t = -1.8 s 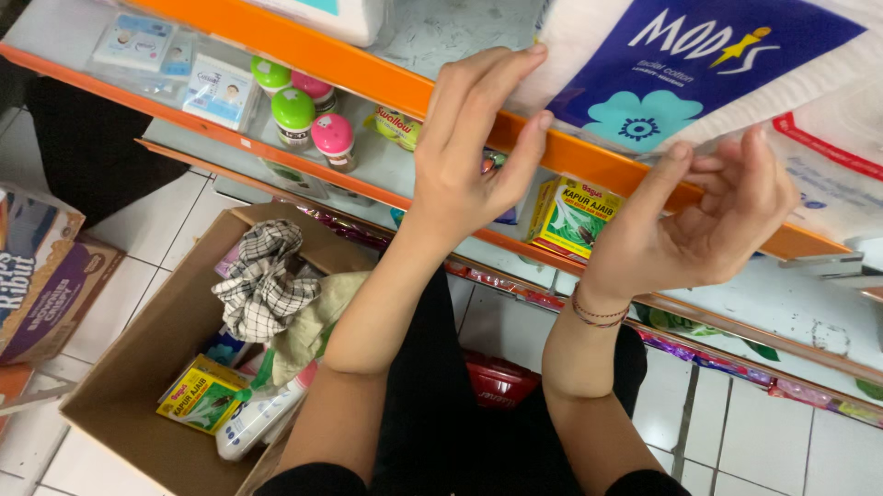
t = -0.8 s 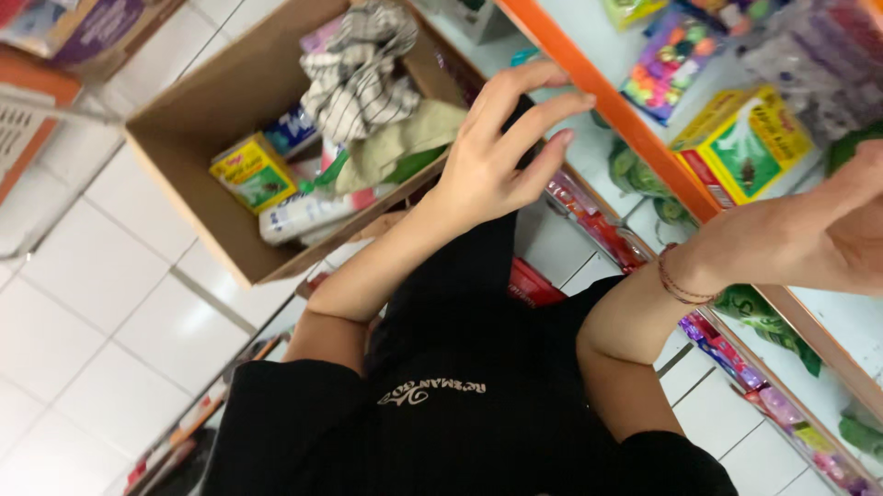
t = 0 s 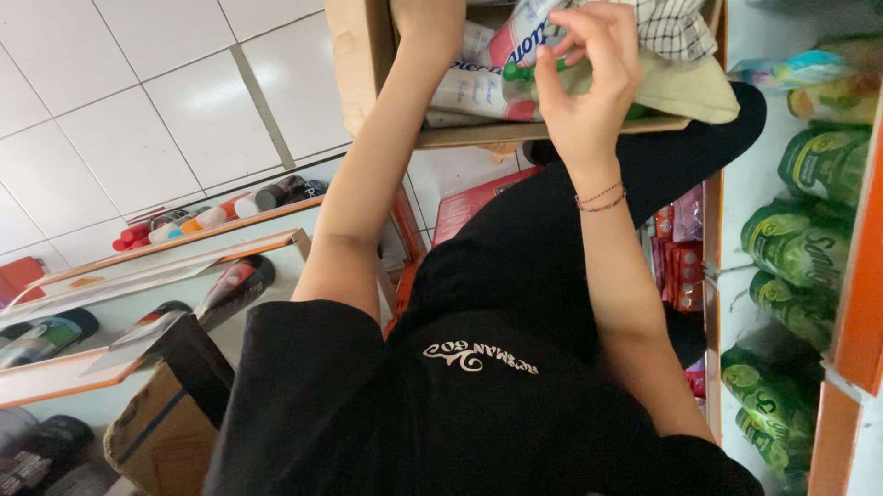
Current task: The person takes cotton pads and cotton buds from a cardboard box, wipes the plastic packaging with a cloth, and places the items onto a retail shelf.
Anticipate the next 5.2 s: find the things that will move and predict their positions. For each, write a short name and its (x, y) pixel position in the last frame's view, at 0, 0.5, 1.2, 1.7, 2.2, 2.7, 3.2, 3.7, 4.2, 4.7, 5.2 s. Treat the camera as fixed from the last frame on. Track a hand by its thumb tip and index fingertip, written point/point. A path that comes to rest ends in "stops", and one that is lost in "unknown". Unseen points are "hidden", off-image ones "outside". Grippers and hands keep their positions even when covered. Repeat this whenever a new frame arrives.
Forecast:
yellow Kapur Ajaib chalk box: (493, 62) (523, 41) (719, 267) (818, 470) (815, 468) (826, 438) (811, 431) (803, 423) (864, 355) stops
yellow Kapur Ajaib chalk box: hidden hidden (435, 107) (435, 107) (435, 107) (435, 107) (435, 107) (435, 107) (435, 107) (435, 107) (412, 63)
left hand: (446, 13)/(448, 9) (495, 40)/(510, 1) (633, 286)/(677, 261) (766, 457)/(827, 466) (829, 415)/outside (843, 422)/outside (859, 417)/outside (846, 419)/outside (738, 386)/(826, 422) (535, 131)/(552, 96) (435, 45)/(434, 31)
right hand: (545, 48)/(555, 23) (514, 75)/(548, 6) (658, 309)/(757, 275) (761, 479)/(797, 490) (796, 491)/outside (821, 479)/(838, 486) (807, 477)/(828, 482) (794, 470)/(811, 477) (799, 442)/(863, 464) (709, 224)/(754, 206) (463, 60)/(462, 32)

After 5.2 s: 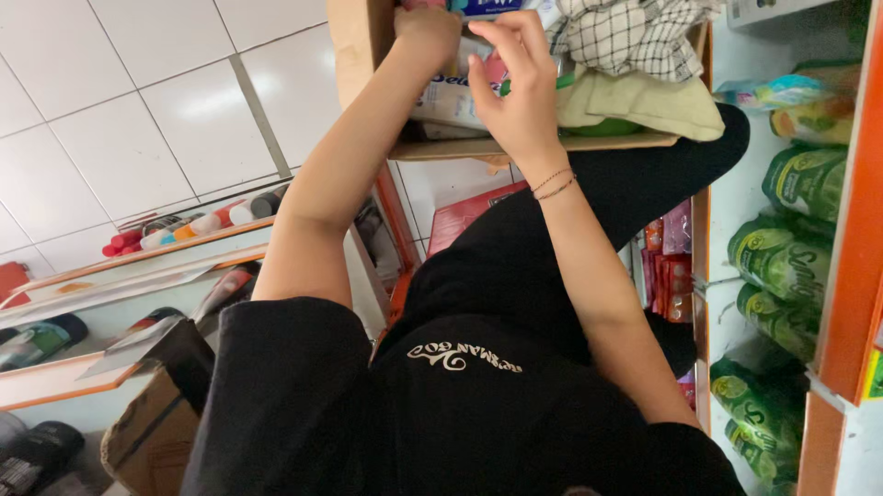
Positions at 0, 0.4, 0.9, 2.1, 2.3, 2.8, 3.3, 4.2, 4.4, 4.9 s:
yellow Kapur Ajaib chalk box: (422, 59) (409, 33) outside (750, 292) (780, 399) (845, 478) (857, 459) (863, 466) (862, 468) (863, 457)
left hand: (446, 42)/(445, 27) (465, 47)/(463, 13) (468, 6)/outside (668, 299)/(700, 247) (704, 382)/(742, 354) (837, 400)/outside (817, 370)/outside (804, 380)/outside (798, 384)/outside (800, 383)/outside
right hand: (474, 58)/(473, 29) (464, 31)/(462, 1) (477, 20)/outside (745, 298)/(760, 275) (715, 409)/(741, 393) (794, 478)/(804, 467) (817, 472)/(829, 470) (809, 461)/(816, 463) (807, 459)/(814, 461) (802, 447)/(826, 465)

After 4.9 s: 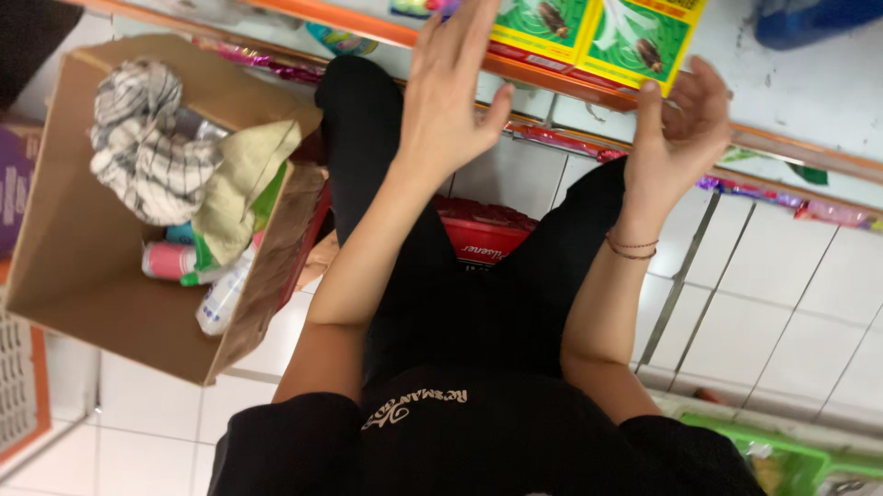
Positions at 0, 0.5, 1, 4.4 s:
yellow Kapur Ajaib chalk box: (642, 30) outside stops
white and pink Selection cotton pad pack: hidden hidden (157, 238) (88, 272)
checkered cloth: (152, 145) (152, 145) (152, 145) (118, 187)
left hand: (502, 88)/outside (245, 214)/(184, 192) (177, 249)/(149, 227) (49, 261)/(48, 278)
right hand: (651, 83)/(693, 57) (373, 91)/(368, 48) (175, 210)/(127, 198) (175, 186)/(100, 167)

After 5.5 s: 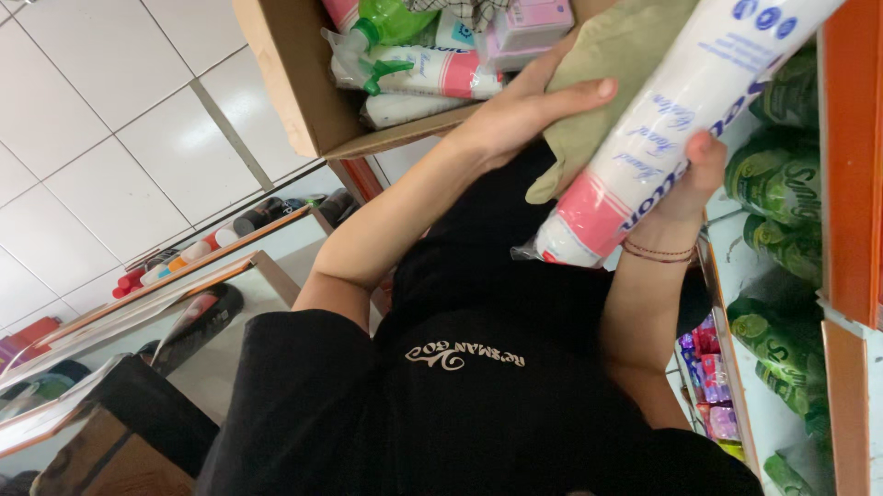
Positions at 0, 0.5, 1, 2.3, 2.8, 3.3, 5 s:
white and pink Selection cotton pad pack: (683, 117) (680, 108) (706, 76) (775, 281) (742, 241) (708, 228) (690, 121)
pale green cloth: (607, 83) (624, 58) (731, 137) (701, 360) (716, 369) (740, 277) (597, 19)
left hand: (615, 89)/(621, 37) (651, 126)/(624, 44) (694, 174)/(721, 100) (669, 369)/(730, 346) (663, 363)/(720, 372) (662, 304)/(736, 302) unknown
right hand: (702, 137)/(664, 93) (693, 142)/(740, 71) (693, 162)/(725, 100) (847, 353)/(836, 293) (783, 276)/(749, 227) (737, 284)/(702, 240) (755, 142)/(665, 104)

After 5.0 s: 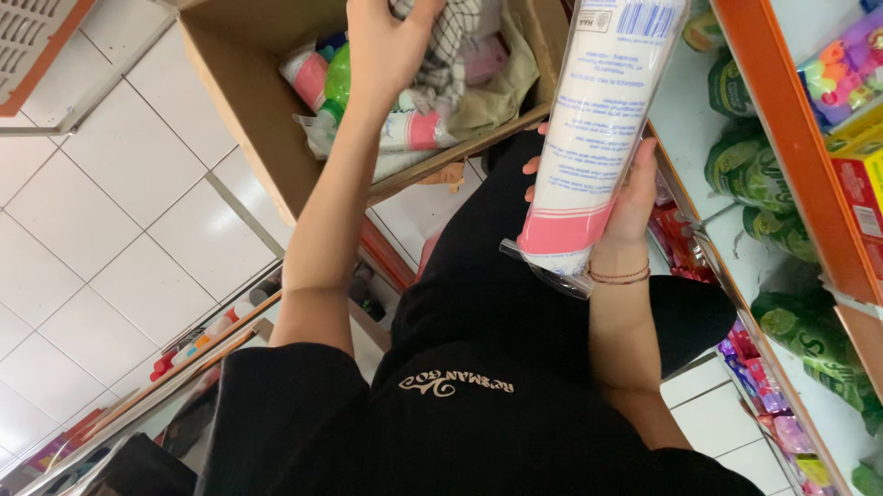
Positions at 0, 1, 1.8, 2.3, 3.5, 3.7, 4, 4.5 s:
white and pink Selection cotton pad pack: (596, 124) (563, 238) (687, 151) (686, 70) (528, 108) (537, 103) (573, 113) (740, 296)
checkered cloth: hidden (630, 122) (520, 173) (588, 227) (447, 50) (430, 29) (461, 7) (461, 7)
right hand: (658, 136)/(571, 111) (608, 165)/(598, 127) (721, 188)/(672, 91) (689, 139)/(635, 93) (573, 119)/(532, 93) (588, 123)/(513, 106) (597, 165)/(547, 108) (854, 440)/(777, 301)

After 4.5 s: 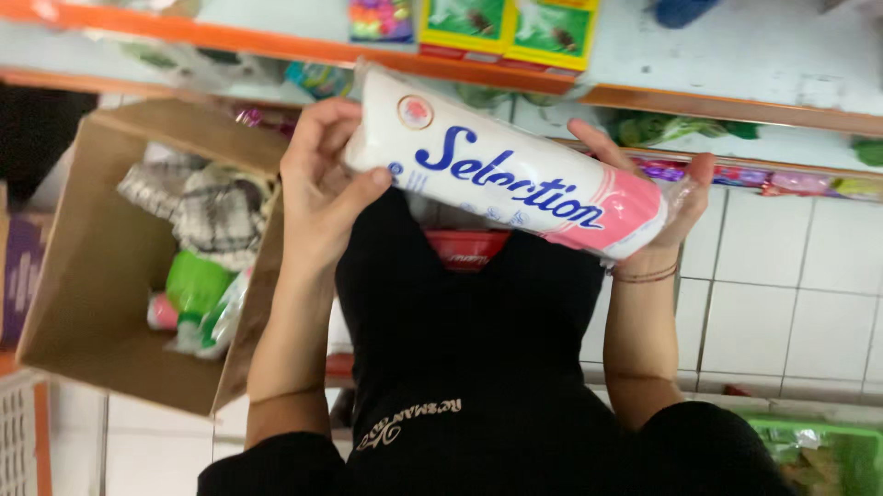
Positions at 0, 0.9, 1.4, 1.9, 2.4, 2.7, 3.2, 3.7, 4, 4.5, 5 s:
white and pink Selection cotton pad pack: (508, 168) outside outside outside outside outside outside outside hidden hidden hidden
left hand: (392, 174)/(361, 119) outside outside outside outside outside outside (806, 203)/(862, 165) (685, 198)/(718, 168) (471, 180)/(471, 144) (315, 237)/(312, 229)
right hand: (715, 154)/(570, 125) outside outside outside unknown

